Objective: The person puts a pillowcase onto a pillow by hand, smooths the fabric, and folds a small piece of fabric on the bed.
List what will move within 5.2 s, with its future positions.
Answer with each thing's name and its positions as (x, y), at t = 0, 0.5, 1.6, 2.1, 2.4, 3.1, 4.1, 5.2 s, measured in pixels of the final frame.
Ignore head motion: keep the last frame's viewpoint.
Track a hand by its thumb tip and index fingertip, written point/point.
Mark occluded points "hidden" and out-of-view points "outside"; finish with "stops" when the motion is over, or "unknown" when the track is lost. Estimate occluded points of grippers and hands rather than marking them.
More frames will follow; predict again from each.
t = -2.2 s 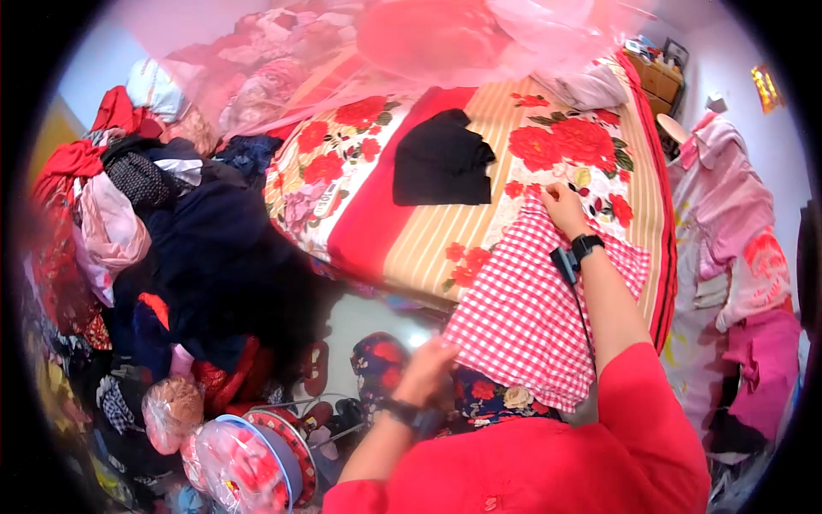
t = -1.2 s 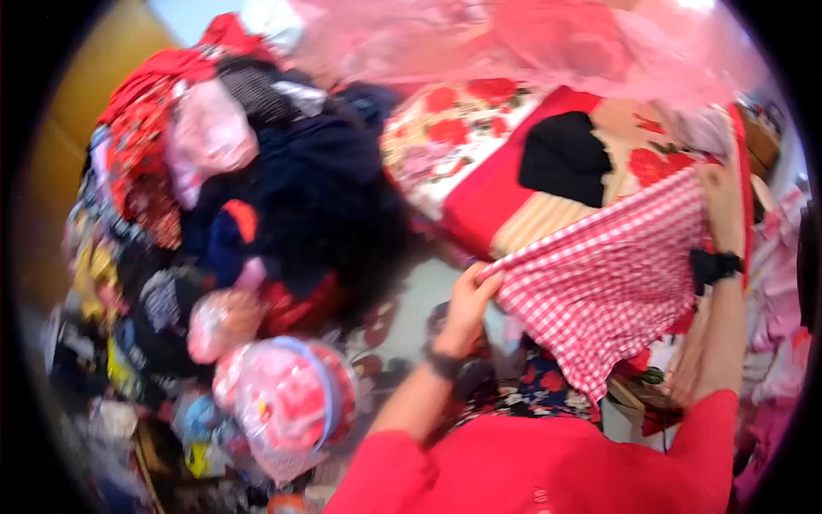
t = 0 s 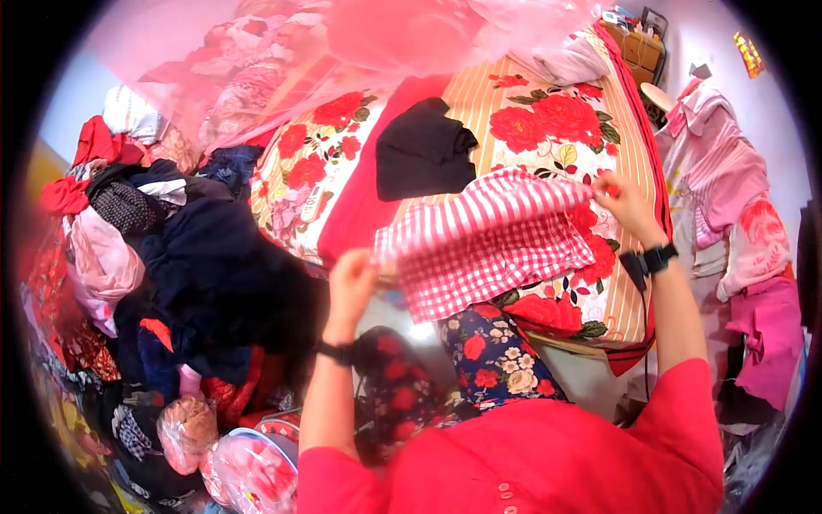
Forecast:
red and white checkered cloth: (488, 242) (497, 250) (550, 165) (526, 254) (526, 251) (504, 263) (559, 242) (562, 239)
left hand: (369, 264)/(372, 252) (452, 270)/(448, 245) (420, 280)/(397, 248) (409, 283)/(426, 275) (447, 273)/(426, 263) (428, 293)/(421, 279) (529, 226)/(530, 209) (514, 256)/(500, 237)
right hand: (594, 192)/(595, 186) (495, 249)/(490, 233) (607, 111)/(599, 87) (449, 331)/(447, 313) (464, 263)/(463, 246) (567, 237)/(573, 219) (580, 255)/(584, 236) (530, 292)/(547, 252)

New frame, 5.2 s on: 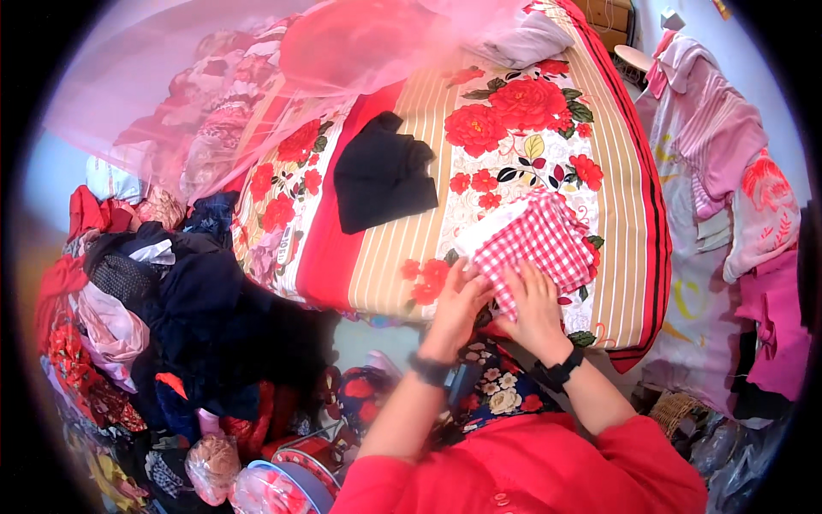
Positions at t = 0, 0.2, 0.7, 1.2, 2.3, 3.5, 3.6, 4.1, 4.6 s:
red and white checkered cloth: (533, 247) (512, 252) (332, 424) (301, 479) outside (234, 427) (253, 450) (421, 217) (406, 252)
clear plastic bag of pink and red fabrics: (267, 493) (267, 493) (267, 493) (267, 493) (274, 510) (313, 464) (316, 475) (357, 446) (342, 455)
left hand: (481, 275)/(468, 254) (469, 284)/(467, 266) (347, 423)/(329, 408) (298, 512)/(285, 504) outside (270, 484)/(258, 471) (278, 474)/(251, 456) (330, 448)/(328, 439) (336, 444)/(331, 434)
right hand: (504, 308)/(516, 266) (506, 280)/(504, 265) (373, 423)/(347, 382) (326, 478)/(309, 462) outside/(281, 505) (257, 428)/(229, 406) (272, 448)/(233, 416) (427, 216)/(427, 214) (337, 431)/(328, 426)

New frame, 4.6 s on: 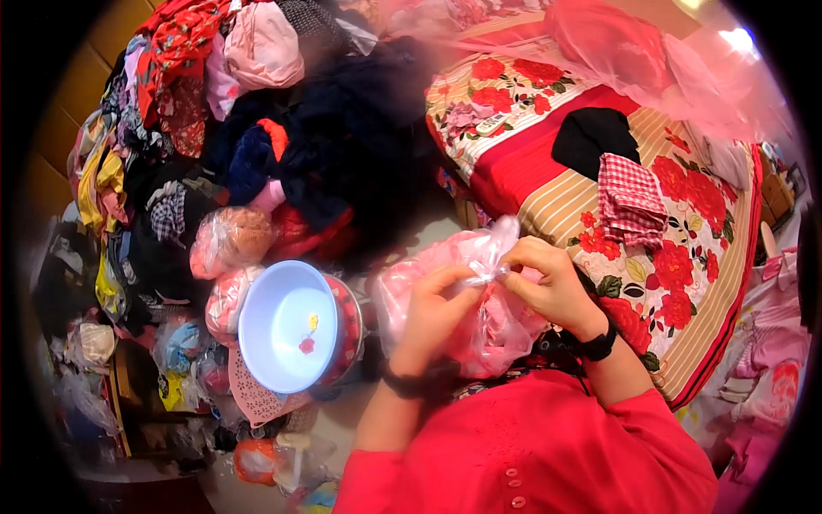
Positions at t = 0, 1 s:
clear plastic bag of pink and red fabrics: (465, 306) (473, 323)
left hand: (479, 289)/(479, 277) (425, 341)/(406, 306)

